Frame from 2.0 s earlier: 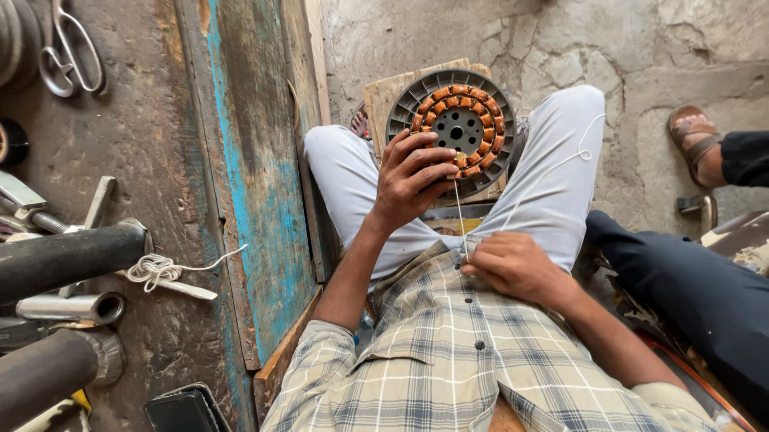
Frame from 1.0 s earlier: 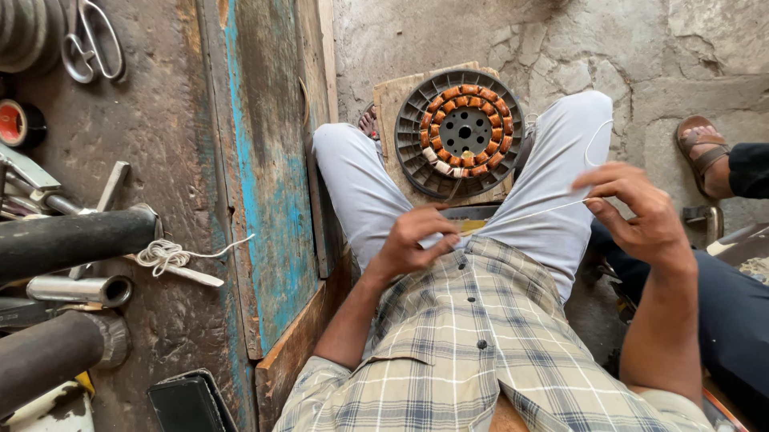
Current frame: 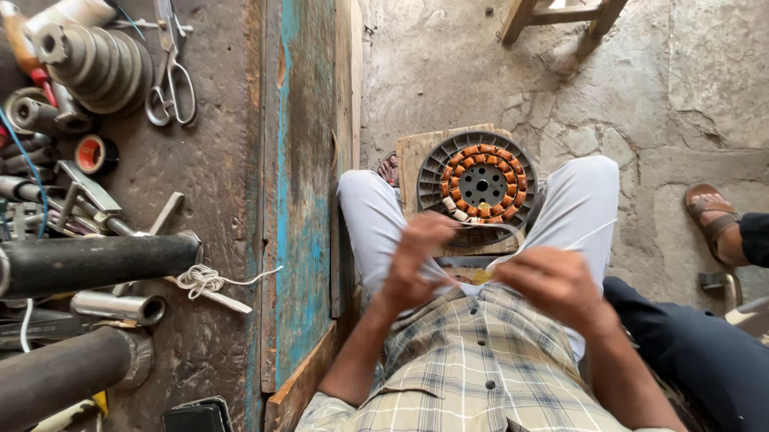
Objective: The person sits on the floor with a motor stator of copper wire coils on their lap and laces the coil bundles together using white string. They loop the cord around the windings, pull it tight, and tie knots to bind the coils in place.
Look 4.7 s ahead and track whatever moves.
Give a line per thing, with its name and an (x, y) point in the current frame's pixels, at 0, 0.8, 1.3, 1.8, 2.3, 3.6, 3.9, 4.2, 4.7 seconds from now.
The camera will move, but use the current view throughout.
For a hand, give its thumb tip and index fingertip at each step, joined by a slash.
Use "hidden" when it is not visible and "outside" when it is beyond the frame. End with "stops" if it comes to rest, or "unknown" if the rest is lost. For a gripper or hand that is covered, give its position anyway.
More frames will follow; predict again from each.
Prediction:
long white lacing string: (478, 277) (459, 240) (463, 242) (445, 253) (457, 253) (446, 228) (460, 219) (418, 207) (412, 207)
left hand: (462, 280)/(449, 237) (410, 242)/(417, 241) (428, 248)/(428, 245) (437, 263)/(445, 244) (462, 263)/(461, 242) (386, 215)/(394, 224) (437, 245)/(423, 209) (337, 193)/(347, 194) (366, 190)/(375, 190)
right hand: (502, 283)/(505, 272) (504, 249)/(508, 235) (499, 245)/(504, 234) (456, 269)/(462, 257) (465, 267)/(468, 257) (513, 242)/(514, 233) (491, 249)/(491, 238) (533, 224)/(538, 217) (538, 224)/(542, 215)

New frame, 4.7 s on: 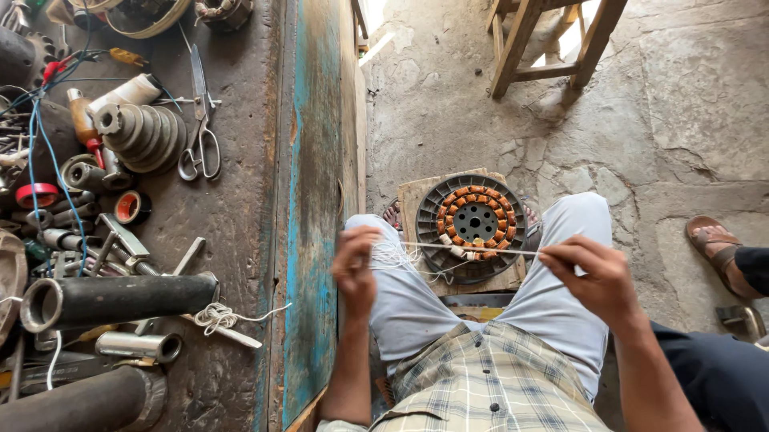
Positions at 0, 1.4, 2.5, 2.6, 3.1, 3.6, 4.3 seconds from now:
long white lacing string: (415, 247) (385, 256) stops
left hand: (371, 232)/(379, 232) (472, 297)/(474, 266) (520, 344)/(530, 325) (518, 323)/(521, 307) (479, 290)/(483, 279) (478, 291)/(473, 282) (449, 298)/(451, 293)
right hand: (537, 259)/(540, 250) (484, 293)/(485, 284) (598, 235)/(577, 231) (565, 254)/(555, 244) (499, 294)/(494, 279) (501, 291)/(495, 275) (504, 288)/(504, 278)

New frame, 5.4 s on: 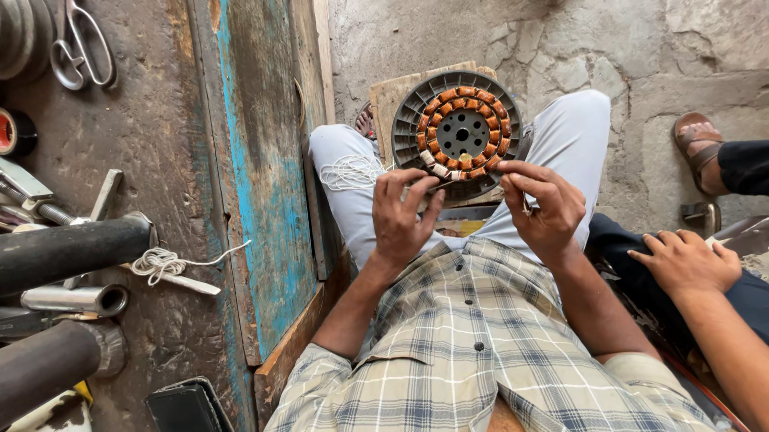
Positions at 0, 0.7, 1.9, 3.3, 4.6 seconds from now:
long white lacing string: (354, 174) (353, 174) (359, 173) (451, 186) (477, 173)
left hand: (442, 191)/(433, 179) (459, 190)/(456, 174) (459, 220)/(452, 215) (443, 229)/(459, 221) (458, 221)/(468, 214)
right hand: (500, 175)/(515, 176) (497, 172)/(509, 169) (484, 185)/(490, 180) (653, 115)/(633, 135) (641, 98)/(657, 74)

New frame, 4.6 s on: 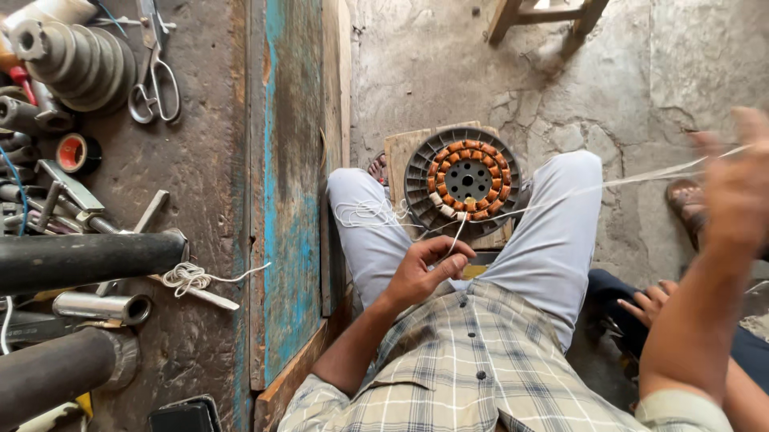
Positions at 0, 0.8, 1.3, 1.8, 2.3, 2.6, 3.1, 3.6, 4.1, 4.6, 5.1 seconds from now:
long white lacing string: (481, 220) (475, 232) (471, 223) (478, 218) (488, 216) (519, 196) (515, 198) (487, 217) (482, 224) (464, 240) (464, 224)
left hand: (462, 263)/(471, 257) (466, 268)/(474, 263) (466, 265)/(474, 260) (467, 266)/(475, 261) (466, 260)/(474, 254) (462, 262)/(471, 256) (463, 261)/(472, 255) (463, 269)/(471, 264) (463, 273)/(471, 269) (464, 264)/(484, 269) (433, 180)/(429, 160)
right hand: (630, 161)/(642, 140) (517, 259)/(514, 251) (515, 244)/(507, 221) (508, 232)/(512, 196) (547, 195)/(574, 158) (669, 144)/(652, 147) (627, 169)/(607, 171) (594, 216)/(574, 208) (527, 238)/(517, 233) (486, 251)/(479, 237) (468, 244)/(470, 237)

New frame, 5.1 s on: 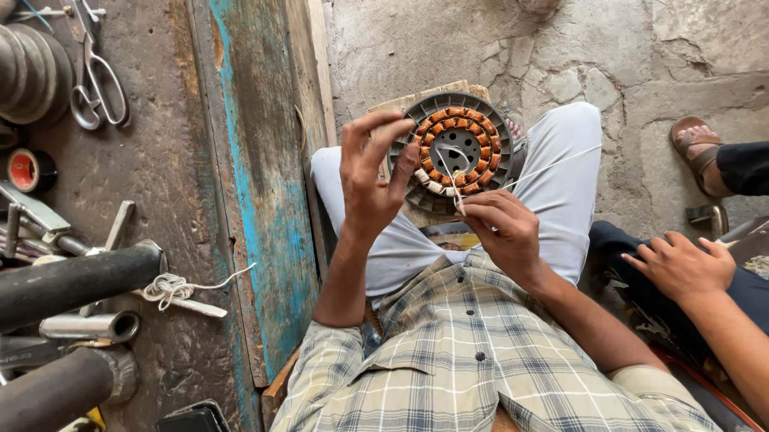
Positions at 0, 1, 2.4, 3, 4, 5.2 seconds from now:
long white lacing string: (458, 194) (464, 167) (560, 176) (473, 224) (455, 213) (557, 199)
left hand: (421, 152)/(414, 131) (456, 199)/(446, 190) (464, 204)/(457, 192) (462, 201)/(456, 188) (457, 199)/(453, 187) (454, 249)/(456, 248)
right hand: (464, 214)/(465, 208) (462, 185)/(468, 176) (646, 166)/(627, 174) (463, 243)/(464, 243) (477, 236)/(472, 260) (679, 151)/(684, 152)

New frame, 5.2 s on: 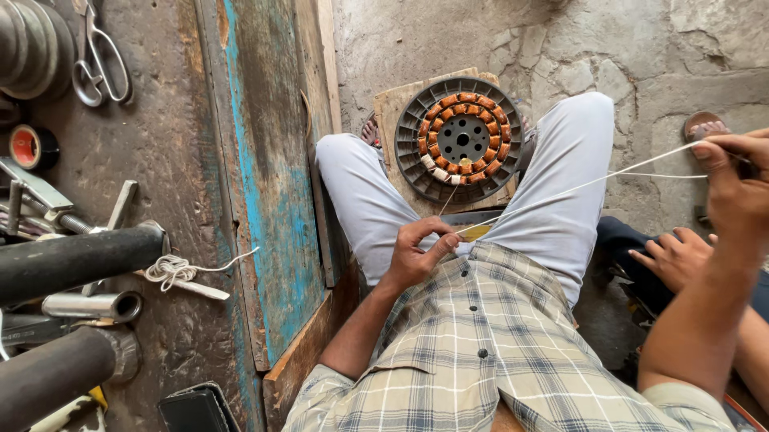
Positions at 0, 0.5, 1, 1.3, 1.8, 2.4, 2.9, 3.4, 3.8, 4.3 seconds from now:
long white lacing string: (565, 192) (467, 222) (456, 213) (443, 177) (433, 195) (414, 182) (421, 187) (414, 180) (366, 182) (364, 179)
left hand: (458, 240)/(460, 239) (429, 224)/(437, 235) (459, 254)/(459, 228) (332, 182)/(324, 172) (309, 179)/(330, 183) (321, 179)/(323, 174) (335, 179)/(342, 182) (417, 208)/(428, 204) (467, 235)/(460, 204) (464, 228)/(452, 180)
right hand: (693, 145)/(698, 146) (510, 227)/(511, 215) (470, 243)/(469, 228) (541, 181)/(546, 173) (518, 208)/(523, 200) (514, 190)/(519, 179) (538, 193)/(547, 185) (492, 217)/(499, 204) (472, 232)/(482, 221) (486, 220)/(491, 210)

